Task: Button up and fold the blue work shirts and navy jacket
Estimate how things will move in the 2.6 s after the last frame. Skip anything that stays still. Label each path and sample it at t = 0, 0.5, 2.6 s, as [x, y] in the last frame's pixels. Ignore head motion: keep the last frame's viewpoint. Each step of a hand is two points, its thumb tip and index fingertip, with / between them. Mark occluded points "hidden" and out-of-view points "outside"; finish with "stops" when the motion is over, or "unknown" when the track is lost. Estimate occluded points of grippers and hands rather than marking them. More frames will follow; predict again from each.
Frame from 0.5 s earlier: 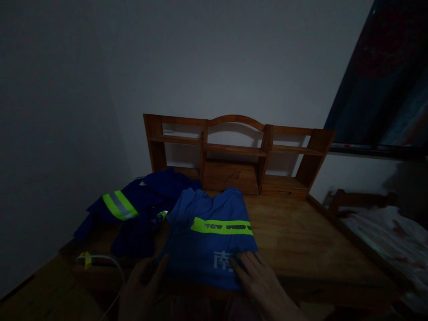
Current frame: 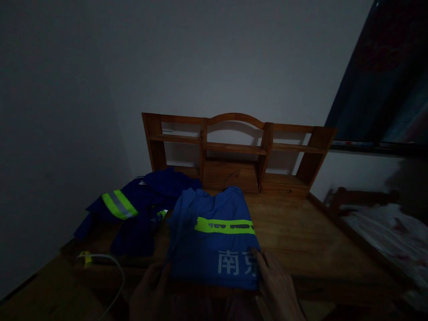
left hand: [166, 275]/[169, 266] [159, 279]/[164, 265] [179, 219]/[183, 215]
right hand: [269, 275]/[253, 252] [262, 282]/[258, 254] [243, 278]/[242, 268]

